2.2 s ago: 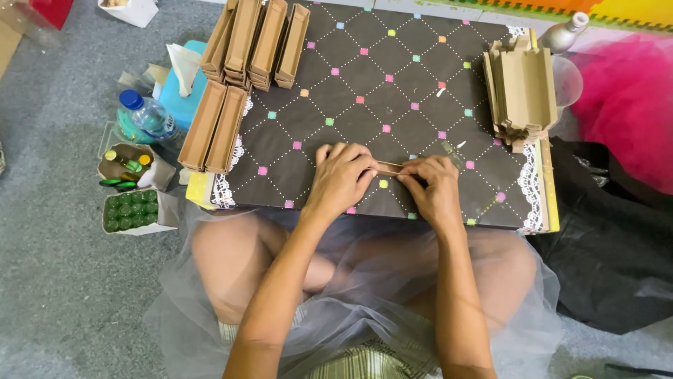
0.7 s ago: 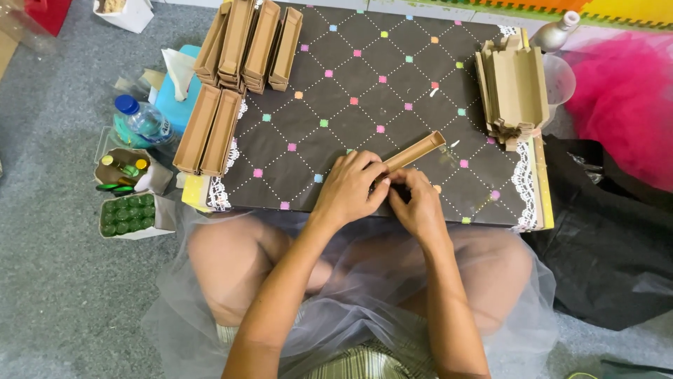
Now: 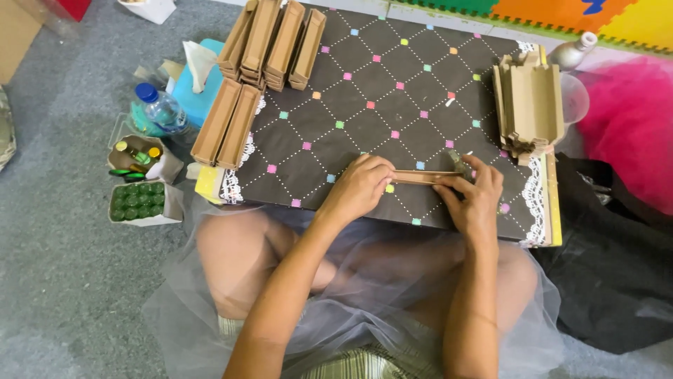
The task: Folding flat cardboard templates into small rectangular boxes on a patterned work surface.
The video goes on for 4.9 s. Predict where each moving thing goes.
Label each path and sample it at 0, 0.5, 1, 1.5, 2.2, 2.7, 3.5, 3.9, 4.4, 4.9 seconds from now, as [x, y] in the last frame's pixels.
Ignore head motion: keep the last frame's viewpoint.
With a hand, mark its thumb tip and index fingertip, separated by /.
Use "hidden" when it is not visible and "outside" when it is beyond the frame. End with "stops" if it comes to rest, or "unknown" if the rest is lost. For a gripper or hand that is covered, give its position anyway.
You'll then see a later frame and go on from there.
narrow brown cardboard box: [419, 178] [385, 171] [248, 136] [249, 135] [261, 132] stops
brown cardboard box template: [532, 102] [532, 102] [532, 102] [532, 102] [534, 91] [526, 97] [415, 149] [395, 170] [394, 178] [393, 168]
left hand: [388, 180]/[388, 181] [351, 187]/[355, 185] [252, 168]/[248, 164] [253, 169]/[247, 172] [412, 165]/[414, 164] [476, 150]/[501, 122] [403, 161]/[411, 156] [380, 189]/[376, 191] [377, 182]/[374, 188] [379, 181]/[383, 181]
right hand: [436, 186]/[440, 180] [433, 191]/[445, 168] [423, 189]/[433, 176] [421, 189]/[430, 176] [498, 125]/[509, 116] [514, 118]/[514, 124] [450, 170]/[447, 168] [409, 198]/[411, 194] [405, 196]/[407, 197] [408, 191]/[415, 193]

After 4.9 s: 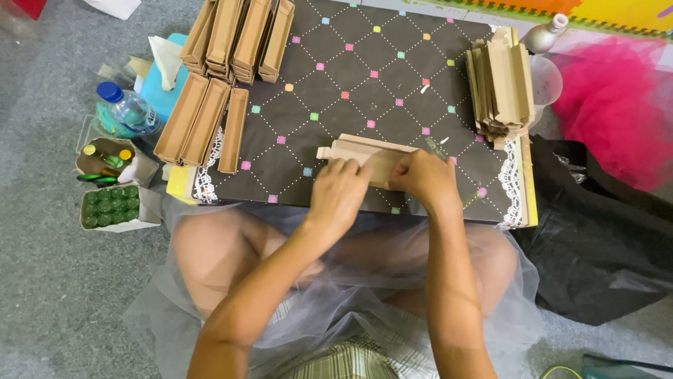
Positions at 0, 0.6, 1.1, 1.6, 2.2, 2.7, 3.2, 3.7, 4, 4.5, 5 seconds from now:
left hand: [359, 176]/[363, 175] [378, 210]/[379, 181] [390, 218]/[380, 182] [372, 223]/[380, 185] [367, 225]/[362, 180] [371, 220]/[364, 177] [370, 220]/[365, 178] [365, 207]/[363, 173] [367, 218]/[370, 175] [360, 195]/[360, 178] [360, 169]/[363, 166]
right hand: [389, 184]/[396, 186] [393, 186]/[398, 186] [387, 191]/[395, 186] [386, 205]/[382, 186] [367, 208]/[382, 182] [363, 208]/[375, 181] [367, 204]/[374, 183] [369, 201]/[385, 181] [371, 202]/[380, 182] [389, 192]/[399, 182] [395, 159]/[397, 142]

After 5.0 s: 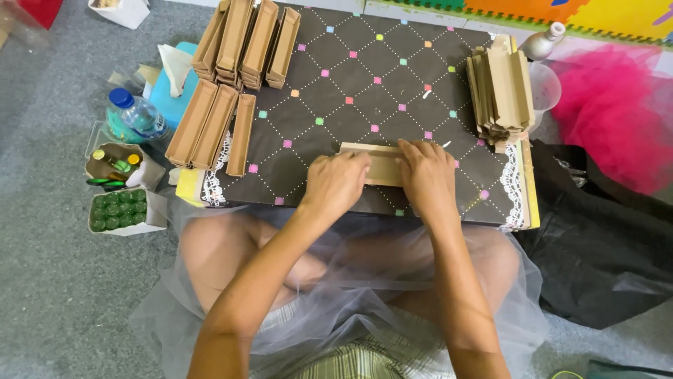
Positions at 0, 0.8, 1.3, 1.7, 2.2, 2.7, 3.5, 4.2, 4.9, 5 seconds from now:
left hand: [361, 171]/[365, 168] [369, 142]/[369, 148] [367, 152]/[366, 157] [370, 155]/[368, 158] [345, 161]/[346, 159] [368, 163]/[371, 154] [365, 160]/[367, 158] [365, 163]/[357, 167] [360, 178]/[367, 163] [359, 178]/[365, 163]
right hand: [397, 161]/[398, 144] [393, 150]/[396, 158] [395, 157]/[390, 160] [395, 170]/[383, 157] [404, 171]/[401, 159] [405, 175]/[405, 163] [396, 170]/[392, 165] [396, 185]/[399, 182] [392, 185]/[395, 156] [393, 185]/[392, 162]

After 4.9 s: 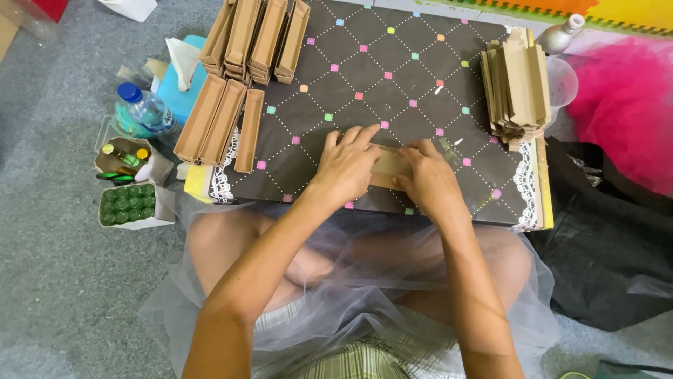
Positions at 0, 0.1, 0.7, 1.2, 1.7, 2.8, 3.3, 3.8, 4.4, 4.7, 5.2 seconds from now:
left hand: [366, 175]/[373, 160] [364, 175]/[371, 161] [367, 170]/[373, 167] [368, 189]/[378, 163] [382, 201]/[372, 159] [375, 185]/[374, 171] [374, 170]/[375, 169] [370, 163]/[374, 166] [375, 167]/[376, 165] [376, 166]/[371, 171] [374, 164]/[386, 156]
right hand: [398, 182]/[401, 153] [400, 182]/[399, 159] [395, 182]/[390, 170] [387, 188]/[395, 166] [387, 192]/[403, 166] [391, 181]/[398, 177] [395, 177]/[399, 174] [406, 167]/[405, 166] [402, 170]/[402, 168] [402, 169]/[401, 168] [396, 172]/[398, 171]

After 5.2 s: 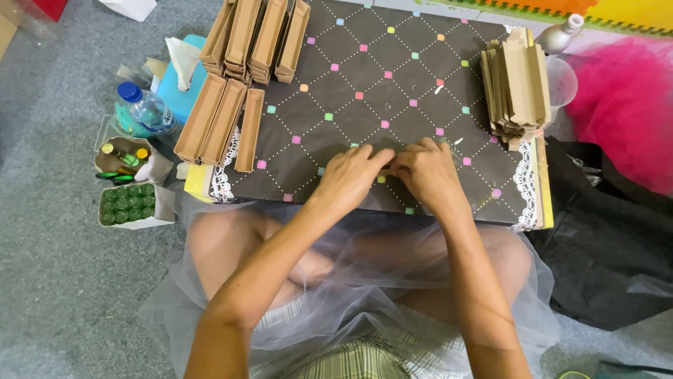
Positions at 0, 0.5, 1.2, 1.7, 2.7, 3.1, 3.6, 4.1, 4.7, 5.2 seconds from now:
brown cardboard box template: [387, 168] [377, 180] [385, 178] [384, 179] [383, 182] [385, 181] [385, 182] [383, 160] [378, 159] [382, 170]
left hand: [376, 165]/[387, 158] [376, 191]/[370, 155] [380, 167]/[380, 135] [382, 168]/[376, 137] [382, 170]/[383, 139] [382, 170]/[382, 140] [383, 171]/[383, 139] [364, 166]/[368, 142] [368, 198]/[365, 163] [379, 170]/[382, 148]
right hand: [397, 174]/[399, 173] [401, 152]/[405, 140] [393, 154]/[395, 137] [396, 155]/[389, 139] [390, 142]/[392, 141] [393, 143]/[392, 141] [394, 146]/[390, 141] [383, 168]/[388, 150] [403, 157]/[409, 146] [390, 150]/[399, 134]

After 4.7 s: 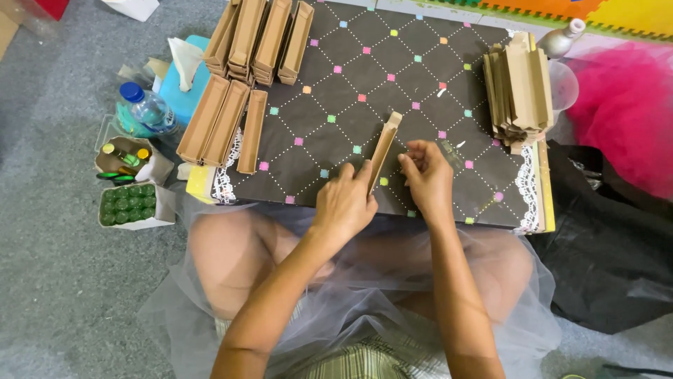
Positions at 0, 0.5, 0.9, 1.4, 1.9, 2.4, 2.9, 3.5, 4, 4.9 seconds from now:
brown cardboard box template: [379, 161] [382, 172] [383, 175] [384, 176] [384, 177] [385, 177] [388, 177] [377, 155] stops
left hand: [368, 200]/[365, 165] [379, 172]/[382, 150] [382, 162]/[386, 134] [384, 163]/[384, 133] [382, 164]/[387, 135] [384, 163]/[386, 135] [387, 163]/[388, 135] [368, 162]/[374, 141] [367, 163]/[367, 160] [366, 157]/[370, 155]
right hand: [403, 159]/[409, 148] [390, 152]/[399, 136] [393, 148]/[397, 138] [398, 141]/[398, 133] [392, 140]/[396, 138] [398, 144]/[395, 140] [407, 134]/[398, 129] [385, 172]/[381, 148] [386, 165]/[385, 162] [383, 166]/[385, 162]

